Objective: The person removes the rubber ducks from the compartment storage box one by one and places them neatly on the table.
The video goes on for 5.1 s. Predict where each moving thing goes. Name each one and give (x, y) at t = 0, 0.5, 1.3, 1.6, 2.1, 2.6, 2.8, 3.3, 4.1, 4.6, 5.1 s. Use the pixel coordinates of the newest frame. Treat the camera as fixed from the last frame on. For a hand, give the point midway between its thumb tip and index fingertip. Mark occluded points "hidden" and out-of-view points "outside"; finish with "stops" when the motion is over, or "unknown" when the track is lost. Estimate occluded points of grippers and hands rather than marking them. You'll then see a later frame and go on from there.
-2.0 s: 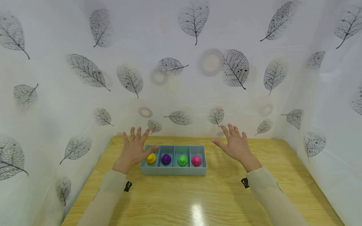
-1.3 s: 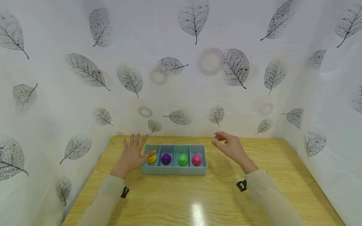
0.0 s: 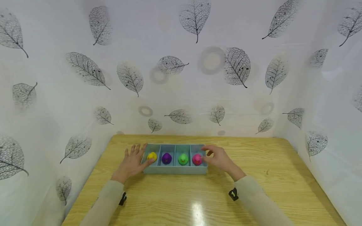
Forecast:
pink rubber duck: (197, 160) (197, 160) (197, 160) (196, 160) (196, 159) (197, 156) (198, 154) (202, 148) (212, 148) (215, 148) (218, 150)
right hand: (202, 155) (199, 157) (197, 160) (197, 160) (197, 160) (198, 157) (198, 155) (203, 150) (212, 149) (216, 149) (217, 151)

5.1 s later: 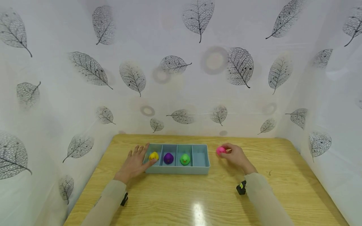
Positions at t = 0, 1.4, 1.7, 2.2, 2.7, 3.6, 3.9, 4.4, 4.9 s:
right hand: (220, 151) (221, 151) (220, 148) (205, 149) (196, 152) (188, 156) (186, 159) stops

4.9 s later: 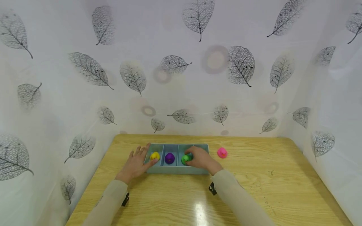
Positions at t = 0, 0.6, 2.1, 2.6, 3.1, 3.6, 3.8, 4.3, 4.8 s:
green rubber duck: (186, 159) (186, 159) (192, 149) (201, 147) (210, 144) (220, 144) (224, 144) (231, 146) (234, 149)
right hand: (185, 160) (185, 160) (192, 151) (201, 148) (210, 144) (220, 143) (224, 143) (231, 145) (234, 149)

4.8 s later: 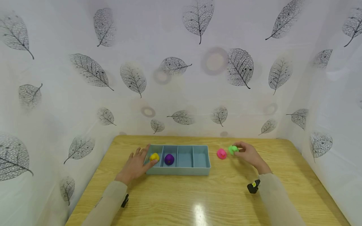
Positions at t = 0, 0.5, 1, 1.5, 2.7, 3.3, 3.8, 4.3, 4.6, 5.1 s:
right hand: (233, 150) (233, 152) (233, 154) (233, 154) (213, 144) (194, 147) (183, 150) (174, 155) (172, 156) (170, 159)

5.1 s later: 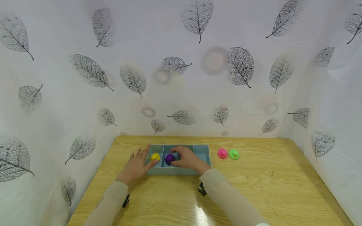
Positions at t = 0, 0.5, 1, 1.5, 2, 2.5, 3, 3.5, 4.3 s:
purple rubber duck: (170, 159) (170, 159) (169, 159) (169, 159) (170, 157) (173, 153) (179, 149) (187, 147) (203, 145)
right hand: (171, 158) (169, 160) (168, 160) (169, 160) (169, 158) (172, 153) (178, 151) (186, 148) (202, 146)

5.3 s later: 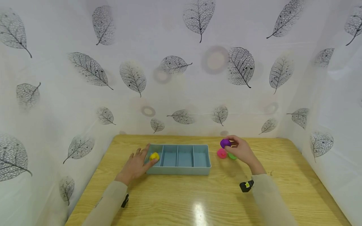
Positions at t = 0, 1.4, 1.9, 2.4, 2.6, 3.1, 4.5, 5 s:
purple rubber duck: (225, 144) (246, 149) (246, 152) stops
right hand: (224, 143) (246, 149) (246, 152) (245, 154) (245, 154) (245, 154) (211, 145) (188, 145)

